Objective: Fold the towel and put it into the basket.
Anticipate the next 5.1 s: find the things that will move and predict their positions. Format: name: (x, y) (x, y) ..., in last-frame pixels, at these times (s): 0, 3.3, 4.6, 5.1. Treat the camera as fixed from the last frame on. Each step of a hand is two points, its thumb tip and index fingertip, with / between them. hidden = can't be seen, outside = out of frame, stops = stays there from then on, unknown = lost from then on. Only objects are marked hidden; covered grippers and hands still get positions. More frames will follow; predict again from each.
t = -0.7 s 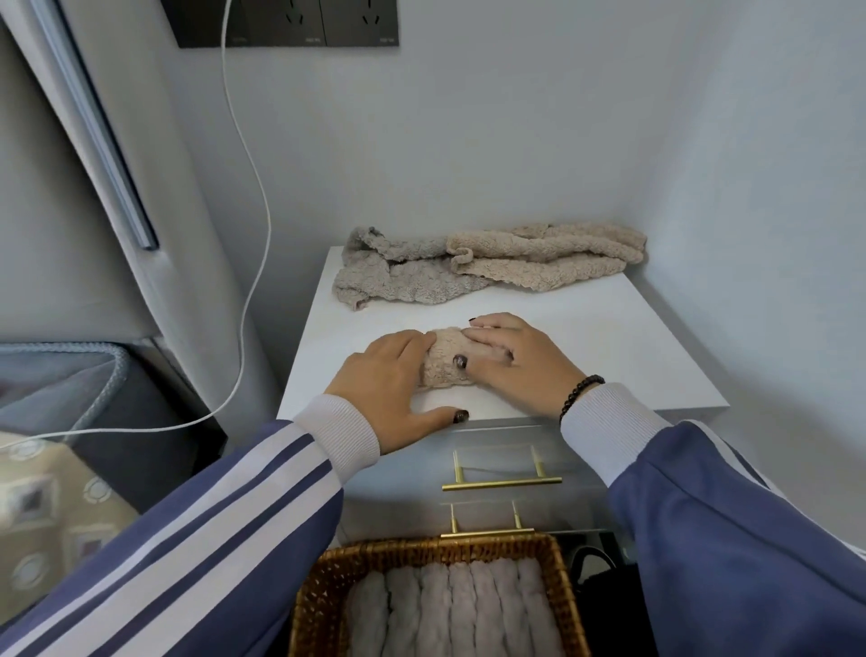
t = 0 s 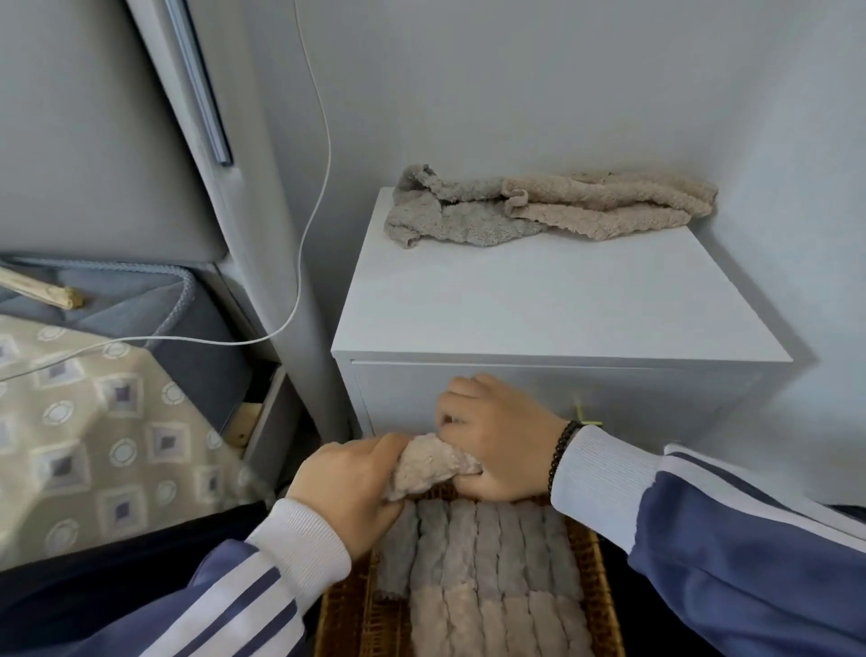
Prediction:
beige folded towel: (430, 465) (402, 642) hidden hidden
left hand: (404, 496)/(414, 455) (387, 614)/(375, 612) (506, 274)/(518, 273) (481, 241)/(474, 212)
right hand: (457, 477)/(466, 451) (425, 554)/(416, 540) (591, 277)/(576, 274) (553, 256)/(542, 256)

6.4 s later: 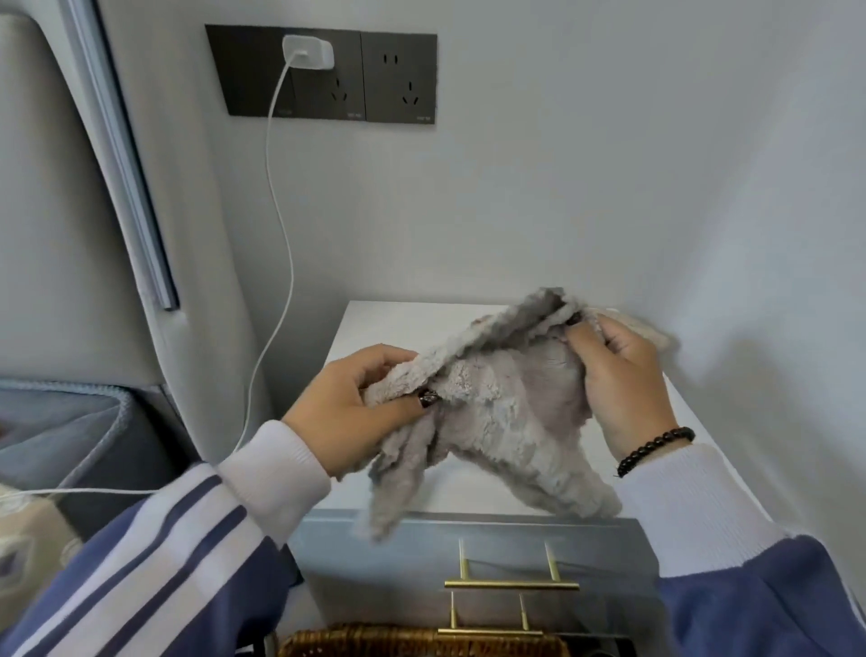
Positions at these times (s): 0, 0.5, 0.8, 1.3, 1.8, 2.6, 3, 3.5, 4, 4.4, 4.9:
gray textured towel: (494, 404) (479, 480) (460, 466) (445, 444) (474, 451) (491, 452) (483, 430) (487, 423) (485, 441) stops
left hand: (424, 400)/(429, 368) (366, 427)/(374, 429) (379, 383)/(383, 392) (383, 353)/(386, 358) (368, 344)/(374, 345) (382, 341)/(385, 341) (393, 323)/(391, 316) (383, 322)/(386, 333) (370, 399)/(369, 373) (365, 427)/(368, 396) (363, 429)/(377, 397)
right hand: (564, 316)/(562, 345) (546, 390)/(555, 390) (509, 376)/(511, 368) (487, 333)/(484, 338) (526, 401)/(537, 324) (582, 372)/(581, 375) (618, 343)/(604, 367) (596, 361)/(596, 357) (617, 452)/(605, 423) (627, 474)/(610, 439) (617, 483)/(605, 449)

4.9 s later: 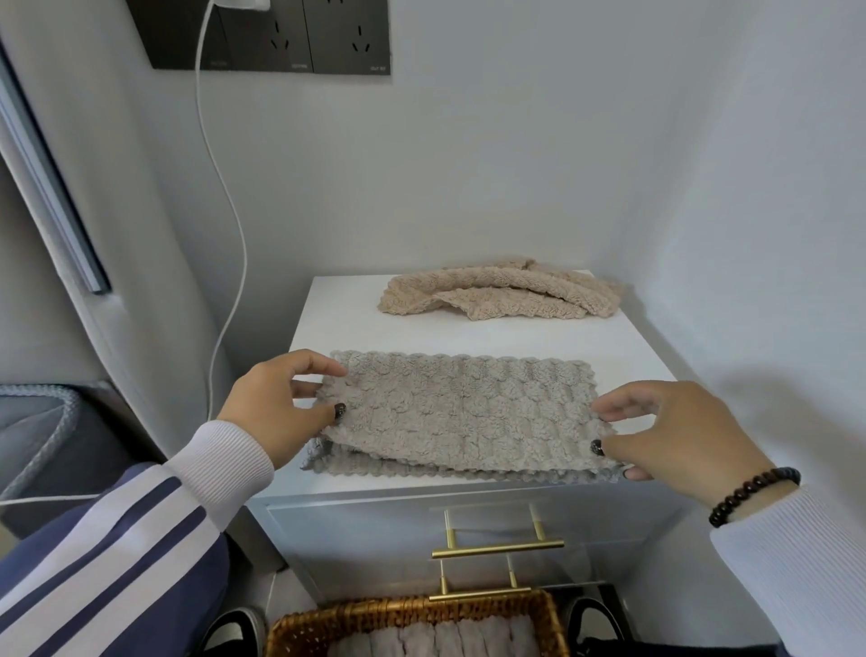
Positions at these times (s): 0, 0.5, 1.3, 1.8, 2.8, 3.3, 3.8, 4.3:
gray textured towel: (463, 415) (462, 414) (460, 415) (461, 412) (461, 412) (476, 412) (475, 445) (485, 431)
left hand: (336, 408)/(349, 375) (346, 389)/(348, 340) (339, 371)/(326, 324) (430, 393)/(424, 345) (434, 449)/(391, 373) (445, 486)/(399, 387) (425, 428)/(434, 356) (457, 416)/(489, 366)
right hand: (598, 441)/(585, 409) (575, 413)/(585, 385) (583, 389)/(578, 358) (459, 410)/(437, 377) (542, 372)/(547, 339) (562, 370)/(576, 357) (572, 464)/(521, 455) (606, 459)/(548, 437)

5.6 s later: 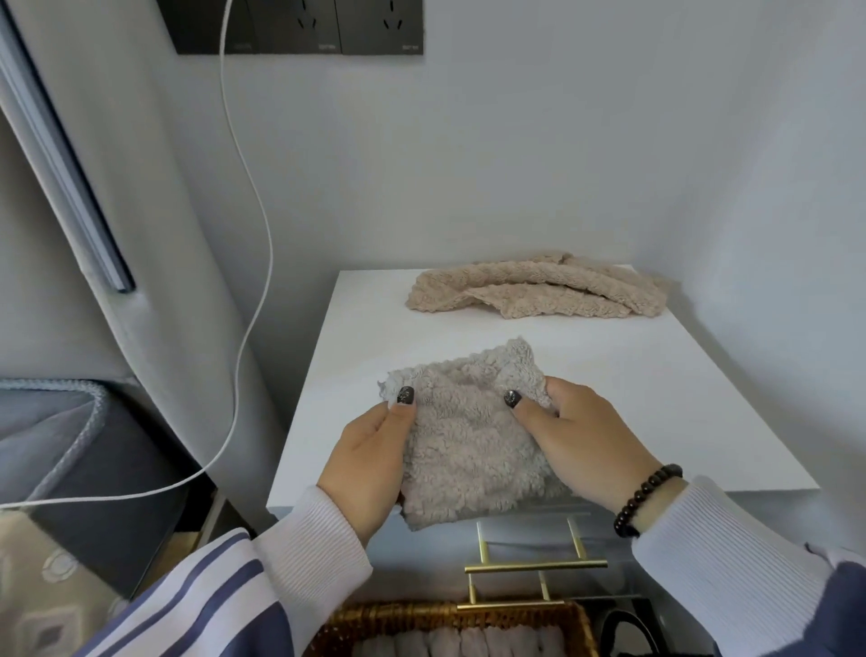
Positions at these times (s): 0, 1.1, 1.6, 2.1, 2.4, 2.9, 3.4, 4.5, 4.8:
gray textured towel: (463, 436) (465, 420) (460, 427) (471, 416) (458, 421) (456, 438) (453, 417) (487, 396) (480, 399)
left hand: (410, 389)/(435, 428) (391, 414)/(410, 428) (378, 403)/(379, 447) (469, 449)/(461, 422) (444, 513)/(453, 431) (403, 474)/(415, 438) (410, 393)/(380, 420) (475, 403)/(475, 351) (472, 411)/(451, 383)
right hand: (512, 388)/(537, 421) (490, 356)/(504, 355) (499, 347)/(499, 357) (499, 365)/(494, 353) (499, 424)/(480, 406) (493, 489)/(479, 447) (490, 382)/(539, 411) (500, 353)/(496, 352) (496, 428)/(493, 372)

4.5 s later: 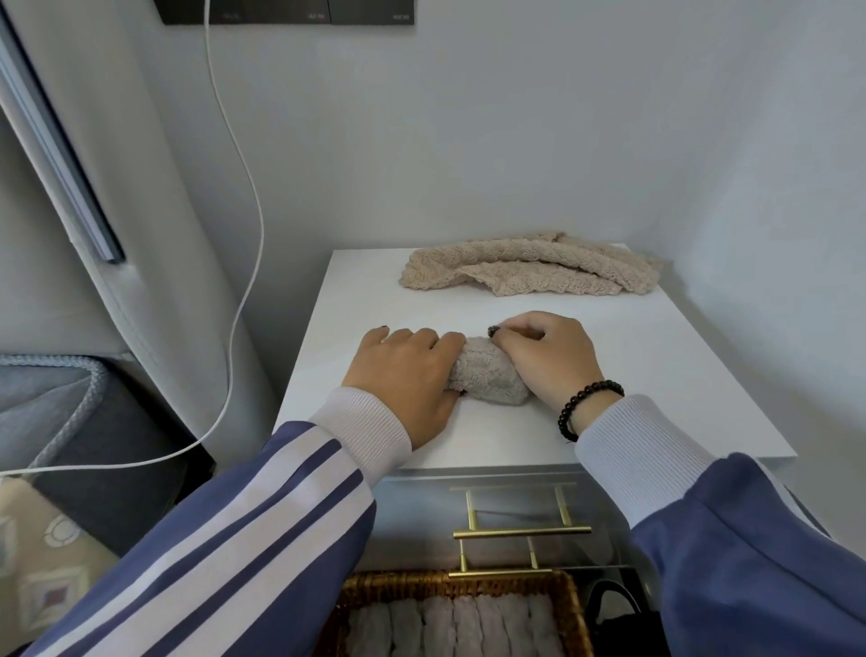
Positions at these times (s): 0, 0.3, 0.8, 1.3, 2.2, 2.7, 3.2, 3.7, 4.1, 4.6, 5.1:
gray textured towel: (476, 370) (465, 368) (406, 503) (331, 605) (339, 651) (350, 651) (350, 645) (349, 646) (346, 645) (336, 651) (336, 651)
left hand: (463, 376)/(464, 326) (458, 381)/(439, 355) (416, 625)/(401, 490) (324, 653)/(298, 622) outside/(302, 642) outside/(325, 633) outside/(327, 639) outside outside/(330, 651) (335, 605)/(362, 564) (406, 411)/(434, 404)
right hand: (489, 328)/(485, 327) (482, 397)/(479, 343) (440, 504)/(445, 463) (363, 593)/(357, 594) (347, 620)/(327, 646) outside/(345, 632) (341, 656)/(348, 625) (348, 649)/(344, 645) (394, 638)/(395, 653) (422, 625)/(428, 637) (502, 409)/(483, 414)

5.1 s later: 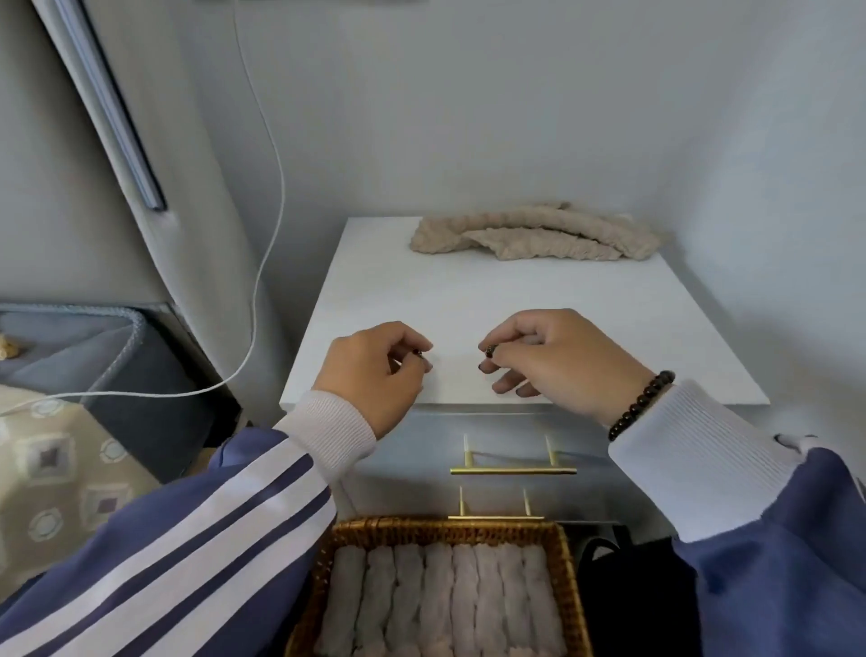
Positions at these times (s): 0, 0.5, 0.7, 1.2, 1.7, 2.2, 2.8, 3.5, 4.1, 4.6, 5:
beige textured towel: (536, 233) (536, 233) (536, 233) (557, 239) (494, 285) (484, 331) (506, 172) (503, 340) (487, 330) stops
left hand: (407, 351)/(433, 346) (478, 291)/(478, 263) (489, 277)/(487, 264) (496, 266)/(517, 250) (431, 306)/(447, 266) (405, 259)/(392, 269) (371, 166)/(387, 140) (384, 322)/(374, 348) (390, 272)/(377, 298) (386, 262)/(380, 283) (394, 254)/(384, 257)
right hand: (492, 349)/(475, 352) (530, 303)/(520, 307) (551, 300)/(543, 302) (553, 290)/(568, 245) (553, 264)/(546, 283) (575, 310)/(597, 319) (649, 116)/(626, 127) (632, 361)/(701, 365) (585, 280)/(602, 293) (582, 273)/(611, 289) (581, 265)/(593, 270)

